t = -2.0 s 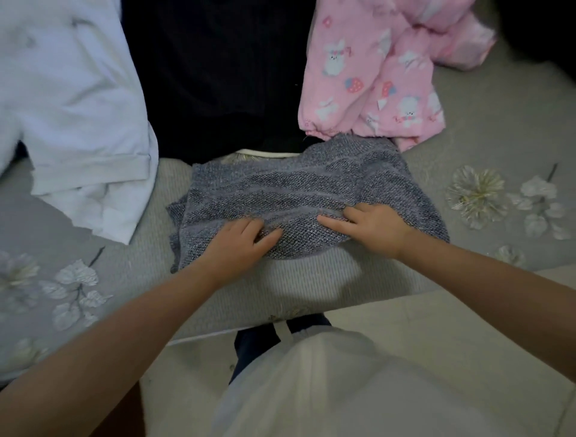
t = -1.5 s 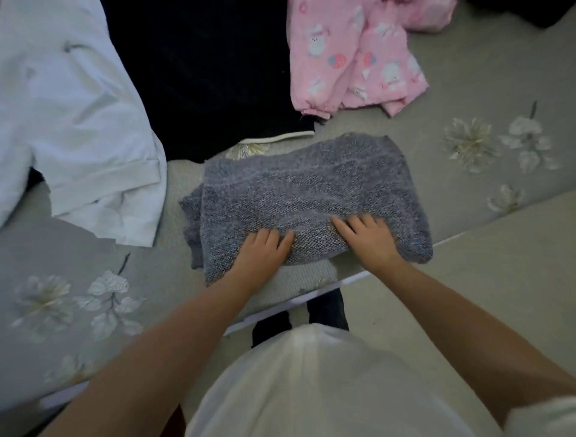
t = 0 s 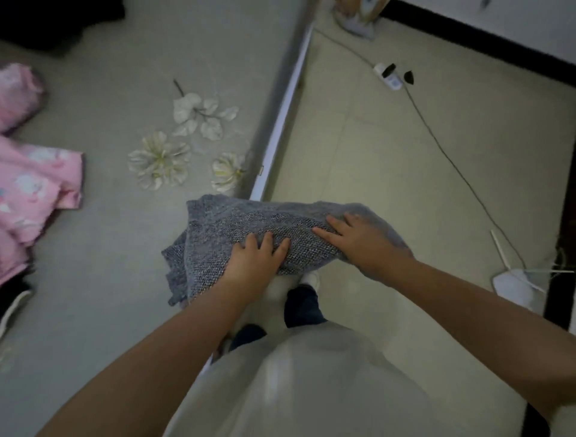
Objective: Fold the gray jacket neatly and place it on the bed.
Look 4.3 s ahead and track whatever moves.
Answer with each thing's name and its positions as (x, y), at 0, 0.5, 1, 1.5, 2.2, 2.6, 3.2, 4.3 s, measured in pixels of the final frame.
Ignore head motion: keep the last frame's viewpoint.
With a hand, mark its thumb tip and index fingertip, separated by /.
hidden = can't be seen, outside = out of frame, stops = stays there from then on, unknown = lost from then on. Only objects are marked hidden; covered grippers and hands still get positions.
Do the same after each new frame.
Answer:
gray knit jacket: (288, 234) (369, 86) outside outside outside outside outside outside
left hand: (268, 264)/(284, 229) (339, 90)/(359, 60) outside outside outside outside outside outside
right hand: (335, 240)/(311, 221) (399, 88)/(382, 61) outside outside outside outside outside outside

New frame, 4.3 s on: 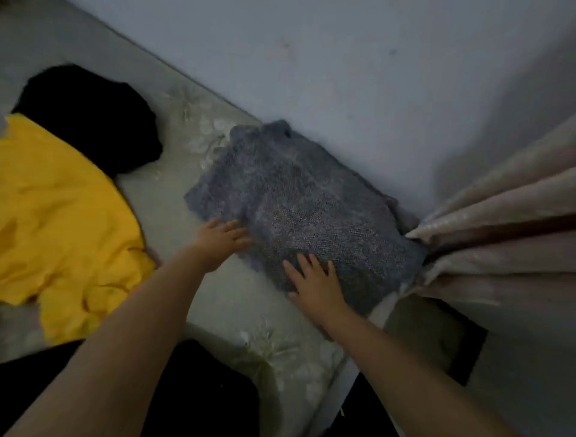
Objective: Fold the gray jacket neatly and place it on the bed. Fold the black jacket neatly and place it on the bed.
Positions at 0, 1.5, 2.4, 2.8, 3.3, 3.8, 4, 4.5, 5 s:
black zip-up jacket: (184, 396) (184, 396) (184, 396) (184, 396) (184, 396) outside outside outside hidden
left hand: (226, 246)/(256, 231) (356, 280)/(310, 272) (269, 241)/(240, 233) (139, 426)/(113, 418) outside outside outside unknown
right hand: (290, 290)/(285, 256) (367, 230)/(371, 196) (287, 216)/(279, 196) (180, 349)/(165, 328) outside outside outside unknown

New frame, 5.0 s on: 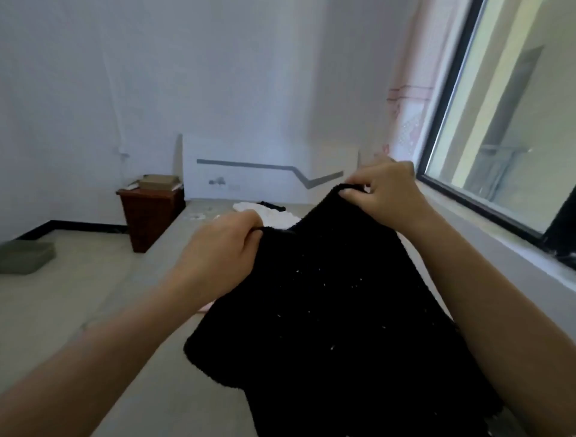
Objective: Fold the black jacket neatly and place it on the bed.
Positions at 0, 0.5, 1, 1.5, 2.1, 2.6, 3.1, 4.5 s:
black zip-up jacket: (342, 329) outside (181, 436) outside (139, 397) (161, 413) outside (164, 417)
left hand: (258, 223)/(259, 230) (60, 412)/(63, 395) outside/(153, 420) (145, 428)/(152, 406) (49, 355)/(54, 335) (115, 388)/(105, 390) (158, 387)/(146, 383) (134, 366)/(139, 361)
right hand: (338, 184)/(335, 184) (148, 334)/(147, 329) outside/(220, 419) (219, 386)/(234, 370) (98, 269)/(110, 256) (186, 340)/(191, 336) (210, 338)/(215, 336) (240, 344)/(246, 348)

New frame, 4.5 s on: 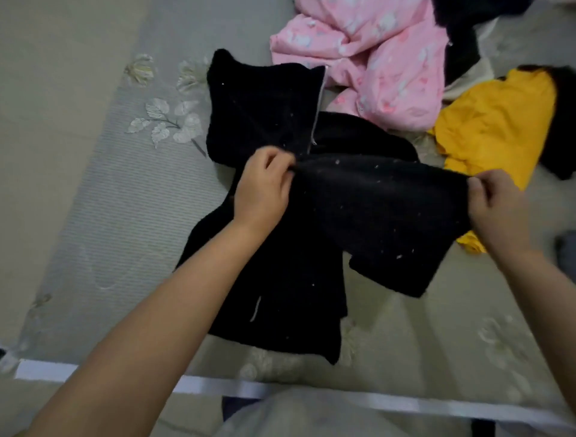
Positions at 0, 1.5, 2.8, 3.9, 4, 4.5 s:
black zip-up jacket: (297, 221) (228, 248) hidden hidden hidden (335, 262)
left hand: (283, 173)/(285, 163) (250, 325)/(252, 330) unknown
right hand: (469, 178)/(467, 184) (159, 255)/(140, 245) unknown

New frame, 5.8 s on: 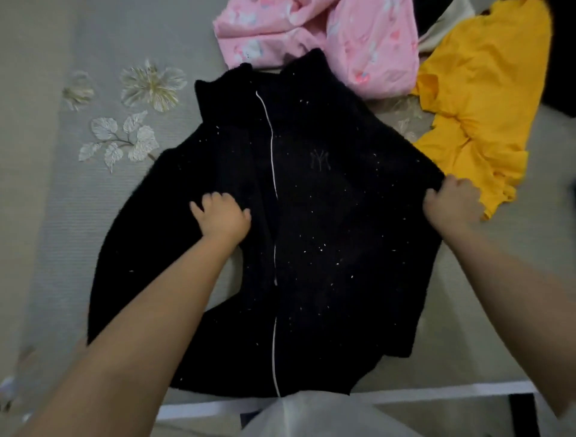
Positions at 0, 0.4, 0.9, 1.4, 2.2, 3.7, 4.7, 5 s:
black zip-up jacket: (288, 234) (296, 228) (316, 219) (311, 234) (312, 294) (283, 278) (295, 283) (296, 273)
left hand: (245, 210)/(222, 196) (262, 227)/(261, 197) (297, 229)/(302, 206) (251, 364)/(241, 337) outside/(308, 432) outside (209, 327)/(204, 307) (218, 235)/(204, 223)
right hand: (433, 192)/(453, 182) (411, 223)/(410, 207) (458, 202)/(462, 192) (379, 325)/(384, 310) (409, 431)/(410, 417) (309, 370)/(313, 356) (318, 307)/(322, 292) (329, 210)/(336, 204)

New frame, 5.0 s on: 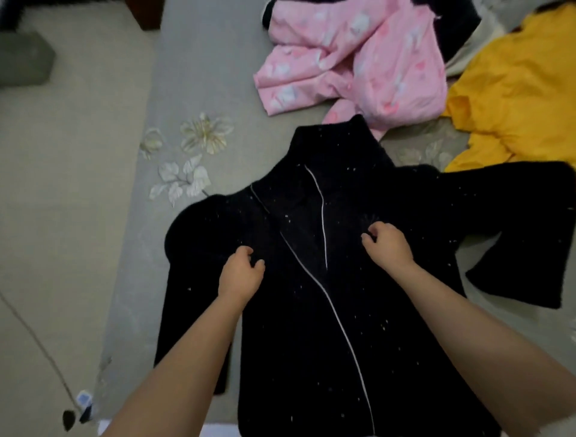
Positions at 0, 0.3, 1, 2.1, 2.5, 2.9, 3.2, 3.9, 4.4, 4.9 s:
black zip-up jacket: (333, 293) (330, 262) (351, 240) (331, 267) (294, 280) (267, 292) (325, 280) (357, 271) (347, 264) (338, 260)
left hand: (261, 257)/(248, 246) (296, 222)/(270, 221) (361, 187)/(336, 170) (236, 317)/(191, 317) (160, 361)/(153, 347) (97, 286)/(86, 258) (296, 204)/(309, 167) (277, 268)/(266, 240) (232, 276)/(248, 256) (243, 208)/(245, 190)
right hand: (363, 232)/(370, 226) (370, 182)/(390, 159) (419, 169)/(428, 166) (279, 273)/(274, 248) (216, 278)/(208, 247) (235, 272)/(230, 242) (402, 234)/(416, 208) (422, 245)/(420, 217) (436, 236)/(423, 225) (414, 202)/(405, 178)

